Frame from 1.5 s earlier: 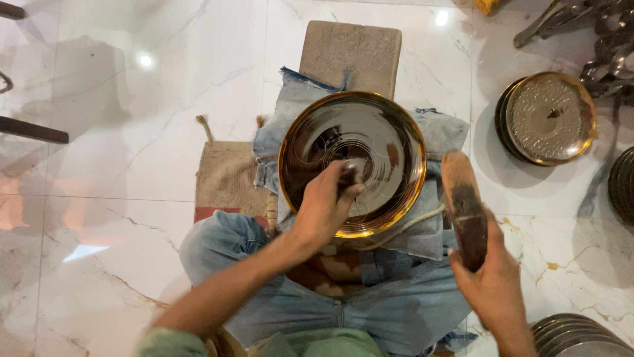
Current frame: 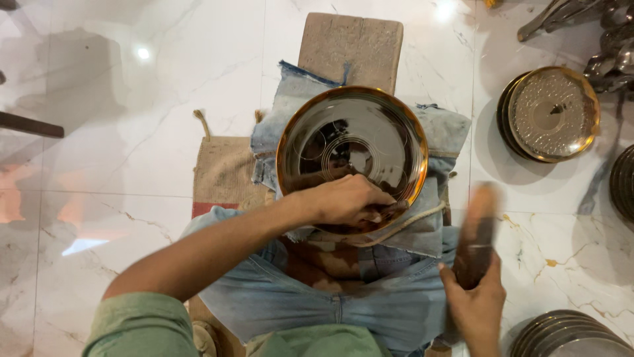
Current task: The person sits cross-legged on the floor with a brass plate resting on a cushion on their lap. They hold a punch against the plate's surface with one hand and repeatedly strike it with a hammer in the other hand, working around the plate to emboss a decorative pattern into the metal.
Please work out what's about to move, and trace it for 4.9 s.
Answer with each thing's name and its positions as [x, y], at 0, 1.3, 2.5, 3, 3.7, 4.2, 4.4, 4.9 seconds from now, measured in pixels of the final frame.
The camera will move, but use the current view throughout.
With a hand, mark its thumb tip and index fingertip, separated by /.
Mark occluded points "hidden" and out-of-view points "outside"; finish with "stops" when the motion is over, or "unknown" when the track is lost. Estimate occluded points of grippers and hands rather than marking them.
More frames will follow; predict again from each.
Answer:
wooden mallet stick: [474, 256] [480, 237] [484, 171] [488, 231] [434, 281] [503, 273] [472, 255] [486, 192]
small metal punch: [389, 209] [387, 200] [341, 194] [377, 194] [390, 228] [398, 208] [395, 209] [353, 185]
left hand: [375, 221]/[386, 207] [379, 214]/[393, 194] [352, 198]/[343, 182] [374, 206]/[384, 193] [375, 238]/[400, 226] [384, 221]/[408, 206] [383, 221]/[407, 205] [360, 197]/[361, 175]
right hand: [441, 265]/[480, 242] [452, 243]/[490, 208] [460, 170]/[405, 141] [471, 247]/[466, 192] [423, 289]/[452, 264] [467, 267]/[511, 257] [444, 260]/[482, 242] [459, 198]/[434, 145]

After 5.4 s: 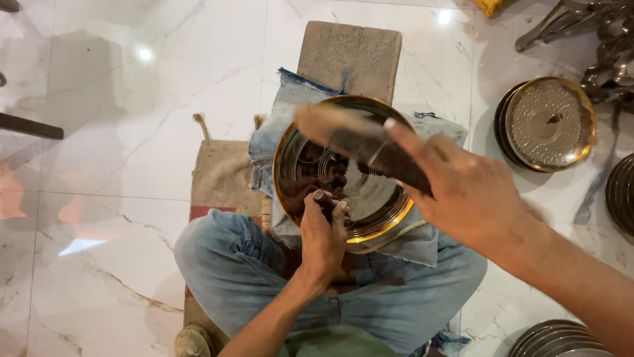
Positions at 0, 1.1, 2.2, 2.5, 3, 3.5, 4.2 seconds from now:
wooden mallet stick: [421, 169] [458, 240] [504, 272] [463, 234] [475, 201] [453, 187] [477, 172]
small metal punch: [324, 202] [381, 205] [394, 210] [383, 198] [336, 195] [324, 201] [357, 187]
left hand: [343, 204]/[330, 198] [375, 220]/[385, 205] [382, 220]/[405, 205] [370, 209]/[397, 192] [346, 198]/[338, 188] [340, 201]/[329, 195] [361, 201]/[362, 180]
right hand: [407, 189]/[396, 124] [446, 258]/[464, 215] [464, 263]/[508, 257] [451, 251]/[477, 210] [458, 198]/[407, 154] [427, 186]/[377, 141] [459, 185]/[484, 123]

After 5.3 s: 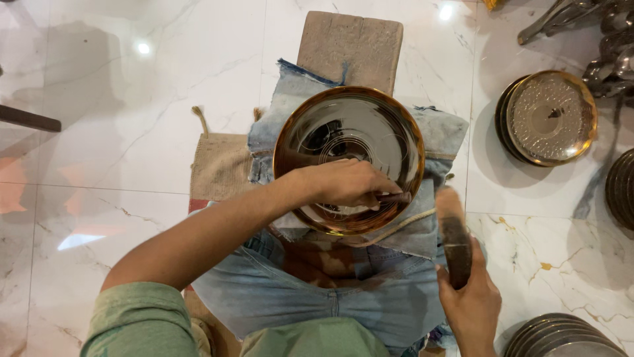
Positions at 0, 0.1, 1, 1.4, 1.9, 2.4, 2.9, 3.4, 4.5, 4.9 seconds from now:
wooden mallet stick: [457, 254] [479, 260] [435, 165] [458, 190] [406, 177] [491, 191] [475, 188] [478, 247] [435, 260] [456, 191]
small metal punch: [392, 199] [391, 202] [335, 180] [323, 202] [326, 197] [355, 175] [338, 151] [389, 192] [388, 201] [359, 172]
left hand: [376, 209]/[403, 192] [376, 211]/[401, 198] [345, 186]/[336, 172] [337, 194]/[325, 179] [339, 191]/[329, 177] [358, 188]/[359, 169] [355, 161]/[348, 142] [373, 207]/[398, 187] [369, 205]/[394, 199] [355, 184]/[366, 162]
right hand: [439, 270]/[476, 238] [447, 267]/[496, 246] [426, 183]/[413, 121] [419, 183]/[348, 154] [408, 179]/[358, 138] [470, 196]/[440, 143] [454, 209]/[491, 156] [442, 253]/[472, 239] [411, 274]/[452, 243] [441, 208]/[454, 150]

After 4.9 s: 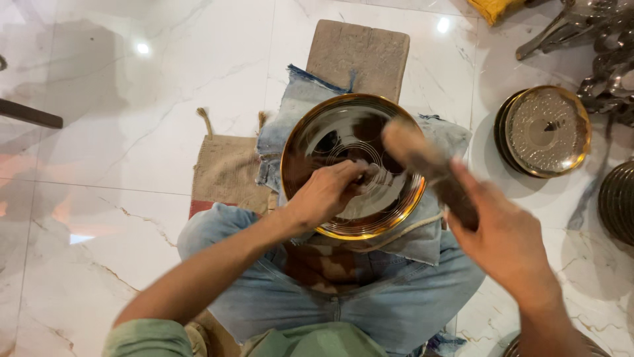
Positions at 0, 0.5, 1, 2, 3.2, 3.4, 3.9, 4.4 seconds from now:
wooden mallet stick: [459, 198] [476, 225] [440, 189] [478, 167] [482, 199] [498, 196] [456, 237] [451, 258]
small metal punch: [364, 178] [338, 192] [305, 182] [358, 175] [376, 187] [376, 188] [380, 195] [374, 172]
left hand: [359, 190]/[371, 168] [349, 189]/[344, 173] [330, 174]/[319, 170] [365, 193]/[362, 163] [373, 207]/[384, 181] [371, 208]/[384, 183] [369, 216]/[391, 190] [381, 187]/[389, 172]
right hand: [444, 215]/[458, 159] [452, 223]/[397, 169] [412, 203]/[462, 170] [456, 199]/[472, 144] [453, 220]/[489, 178] [462, 217]/[503, 181] [446, 250]/[466, 207] [429, 274]/[464, 245]

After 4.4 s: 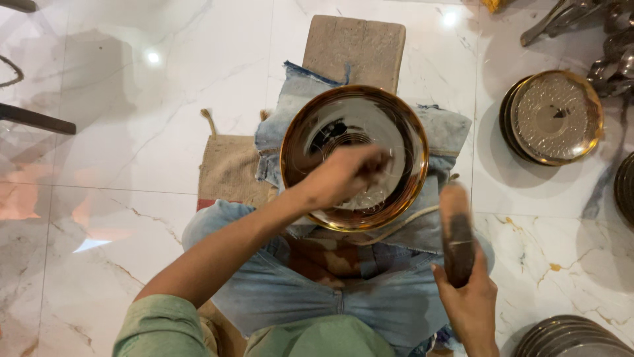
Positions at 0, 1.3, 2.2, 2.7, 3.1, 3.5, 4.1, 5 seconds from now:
wooden mallet stick: [458, 250] [460, 248] [482, 208] [510, 189] [435, 263] [447, 241] [447, 170] [461, 228]
small metal punch: [374, 165] [397, 187] [343, 174] [389, 172] [397, 204] [391, 189] [339, 174] [388, 185]
left hand: [382, 179]/[390, 163] [381, 197]/[408, 182] [359, 171]/[355, 147] [373, 188]/[397, 162] [380, 210]/[409, 200] [373, 199]/[400, 186] [349, 181]/[340, 166] [377, 199]/[398, 180]
right hand: [435, 266]/[471, 236] [431, 257]/[475, 227] [461, 208]/[425, 156] [461, 218]/[498, 180] [421, 277]/[467, 254] [430, 256]/[475, 223] [435, 188]/[411, 132] [459, 247]/[471, 203]

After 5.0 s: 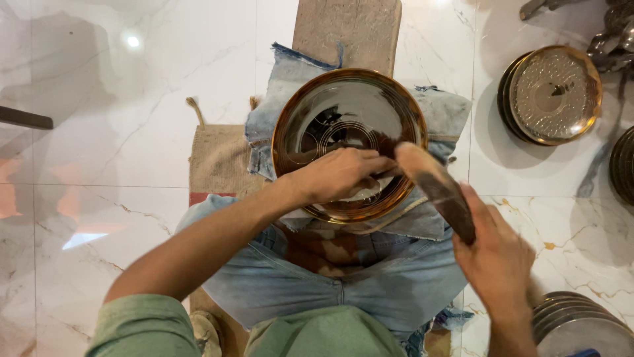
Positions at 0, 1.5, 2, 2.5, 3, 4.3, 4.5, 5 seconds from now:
wooden mallet stick: [460, 213] [482, 189] [462, 177] [487, 180] [481, 233] [450, 175] [491, 162] [478, 231]
small metal punch: [385, 173] [333, 175] [354, 163] [366, 161] [393, 189] [362, 165] [371, 165] [394, 189]
left hand: [375, 187]/[395, 167] [346, 179]/[338, 169] [364, 178]/[358, 153] [370, 176]/[371, 154] [382, 199]/[408, 186] [367, 184]/[370, 155] [369, 183]/[376, 152] [378, 202]/[401, 185]
right hand: [457, 232]/[469, 188] [459, 184]/[407, 146] [431, 194]/[478, 153] [466, 197]/[459, 143] [446, 238]/[493, 218] [439, 188]/[450, 125] [471, 182]/[508, 131] [445, 236]/[485, 210]

